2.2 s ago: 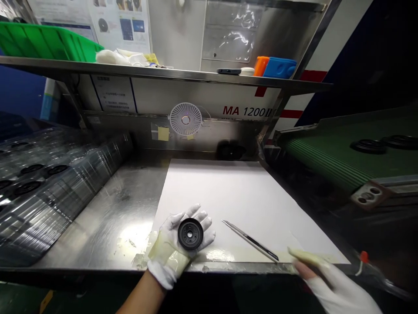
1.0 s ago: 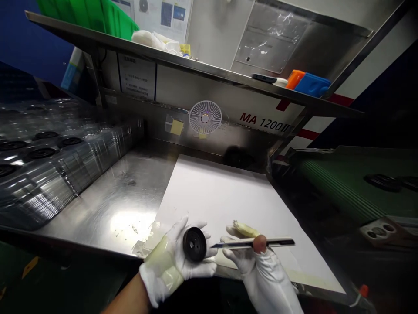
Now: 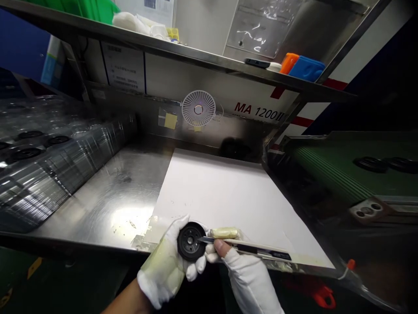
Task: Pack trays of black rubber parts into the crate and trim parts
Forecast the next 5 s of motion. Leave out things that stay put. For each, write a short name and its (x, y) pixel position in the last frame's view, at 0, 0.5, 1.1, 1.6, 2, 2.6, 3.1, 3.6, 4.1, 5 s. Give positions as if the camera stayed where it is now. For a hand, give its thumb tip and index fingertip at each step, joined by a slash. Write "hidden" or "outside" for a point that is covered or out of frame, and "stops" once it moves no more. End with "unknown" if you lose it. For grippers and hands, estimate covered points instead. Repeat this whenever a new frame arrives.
slim metal trimming knife: (243, 247) (246, 254) (241, 251) (243, 252) (240, 250) (239, 250) (239, 251) (240, 253) (249, 246) (244, 259)
left hand: (192, 217)/(210, 242) (189, 216)/(210, 252) (190, 218)/(208, 259) (189, 216)/(205, 262) (190, 216)/(207, 261) (190, 216)/(207, 259) (191, 217)/(208, 260) (190, 218)/(208, 261) (197, 223)/(212, 230) (207, 247)/(207, 237)
right hand: (215, 238)/(216, 249) (213, 240)/(212, 260) (208, 242)/(211, 263) (208, 241)/(210, 264) (208, 243)/(211, 266) (207, 243)/(210, 267) (208, 243)/(211, 267) (209, 244)/(210, 267) (226, 233)/(225, 237) (218, 247)/(221, 251)

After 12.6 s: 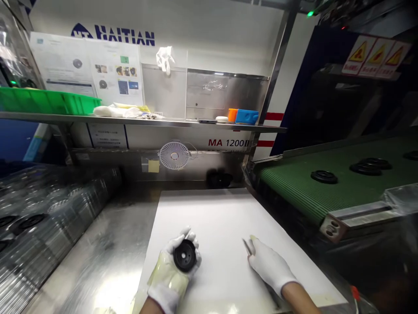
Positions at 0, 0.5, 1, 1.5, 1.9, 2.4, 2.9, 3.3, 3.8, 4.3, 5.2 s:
round black rubber disc: (185, 256) (172, 250) (177, 249) (179, 246) (181, 252) (176, 259) (175, 257) (176, 249) (172, 250) (172, 253) (172, 248)
slim metal trimming knife: (249, 249) (200, 248) (195, 246) (196, 247) (193, 266) (193, 260) (190, 263) (189, 260) (185, 258) (186, 259) (181, 261)
left hand: (186, 236)/(186, 229) (173, 228)/(174, 228) (177, 227)/(179, 224) (181, 226)/(182, 225) (182, 233)/(184, 232) (178, 234)/(180, 233) (176, 233)/(177, 233) (175, 231)/(178, 223) (174, 229)/(172, 224) (171, 231)/(174, 224) (169, 229)/(170, 221)
right hand: (256, 255)/(251, 240) (199, 251)/(192, 247) (194, 245)/(191, 251) (196, 249)/(192, 254) (193, 262)/(192, 271) (193, 261)/(189, 266) (189, 263)/(190, 274) (188, 260)/(185, 265) (184, 259)/(183, 269) (186, 260)/(183, 267) (180, 263)/(178, 270)

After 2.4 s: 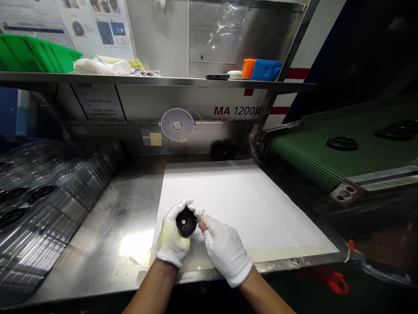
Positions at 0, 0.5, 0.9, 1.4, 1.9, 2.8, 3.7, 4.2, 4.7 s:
round black rubber disc: (186, 222) (186, 219) (186, 213) (183, 213) (182, 215) (179, 211) (180, 217) stops
slim metal trimming knife: (202, 222) (199, 225) (198, 223) (194, 221) (195, 221) (191, 223) (195, 225) (196, 223) (192, 229)
left hand: (187, 201)/(189, 200) (185, 200)/(186, 200) (183, 198)/(186, 192) (182, 196)/(180, 193) (180, 198)/(182, 192) (178, 197)/(177, 189) (181, 198)/(183, 194) (178, 205)/(185, 196) (181, 199)/(183, 196)
right hand: (202, 223)/(198, 227) (199, 225)/(200, 233) (198, 222)/(194, 227) (193, 221)/(192, 229) (195, 222)/(192, 228) (190, 225)/(188, 230) (195, 225)/(194, 232) (194, 225)/(190, 223) (191, 228)/(190, 234)

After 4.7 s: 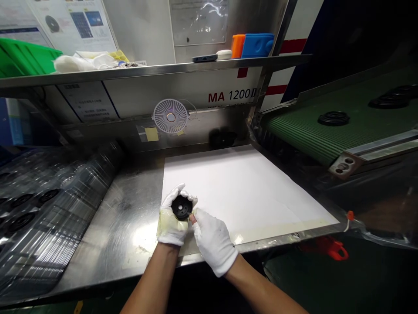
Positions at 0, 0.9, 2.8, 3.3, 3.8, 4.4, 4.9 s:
round black rubber disc: (182, 208) (181, 211) hidden (126, 211) stops
slim metal trimming knife: (194, 215) (196, 214) hidden hidden hidden (205, 212) (206, 209)

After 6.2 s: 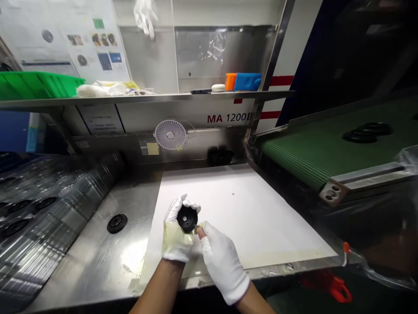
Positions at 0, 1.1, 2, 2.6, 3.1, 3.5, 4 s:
slim metal trimming knife: (199, 229) (198, 238) (195, 241) (197, 240) (193, 247) (198, 242) (198, 245)
round black rubber disc: (187, 218) (186, 232) (183, 234) (185, 232) (183, 234) (183, 237) (183, 239)
left hand: (184, 199)/(185, 196) (181, 210)/(183, 206) (178, 214)/(178, 207) (180, 215)/(186, 206) (179, 213)/(182, 208) (179, 218)/(185, 211) (180, 223)/(186, 207)
right hand: (202, 228)/(201, 240) (199, 240)/(197, 250) (196, 242)/(194, 254) (198, 241)/(196, 253) (194, 246)/(193, 257) (198, 244)/(195, 253) (200, 247)/(197, 255)

